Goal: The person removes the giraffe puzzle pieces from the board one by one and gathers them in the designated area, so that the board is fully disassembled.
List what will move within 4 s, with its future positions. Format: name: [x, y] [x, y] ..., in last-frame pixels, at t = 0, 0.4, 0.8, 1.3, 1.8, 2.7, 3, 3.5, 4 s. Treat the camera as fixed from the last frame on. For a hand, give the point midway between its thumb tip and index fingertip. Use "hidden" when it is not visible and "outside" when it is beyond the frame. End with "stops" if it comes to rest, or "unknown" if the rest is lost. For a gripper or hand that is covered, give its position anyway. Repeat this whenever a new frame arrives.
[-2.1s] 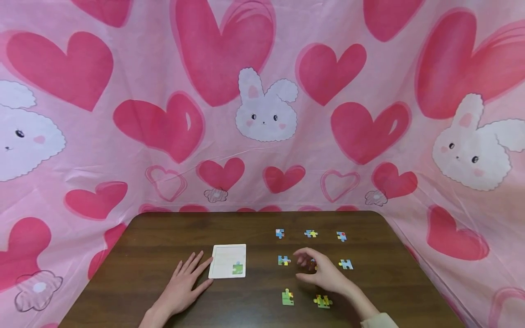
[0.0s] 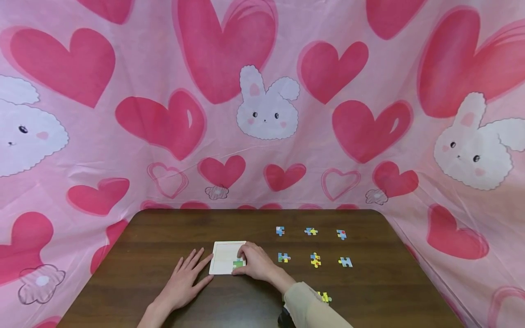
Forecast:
green corner puzzle piece: [238, 264] [239, 264] [238, 264] [236, 265] [238, 265] [237, 265] [242, 257] [264, 247] hidden
right hand: [234, 270] [233, 270] [230, 272] [228, 269] [232, 267] [232, 269] [238, 261] [260, 251] unknown

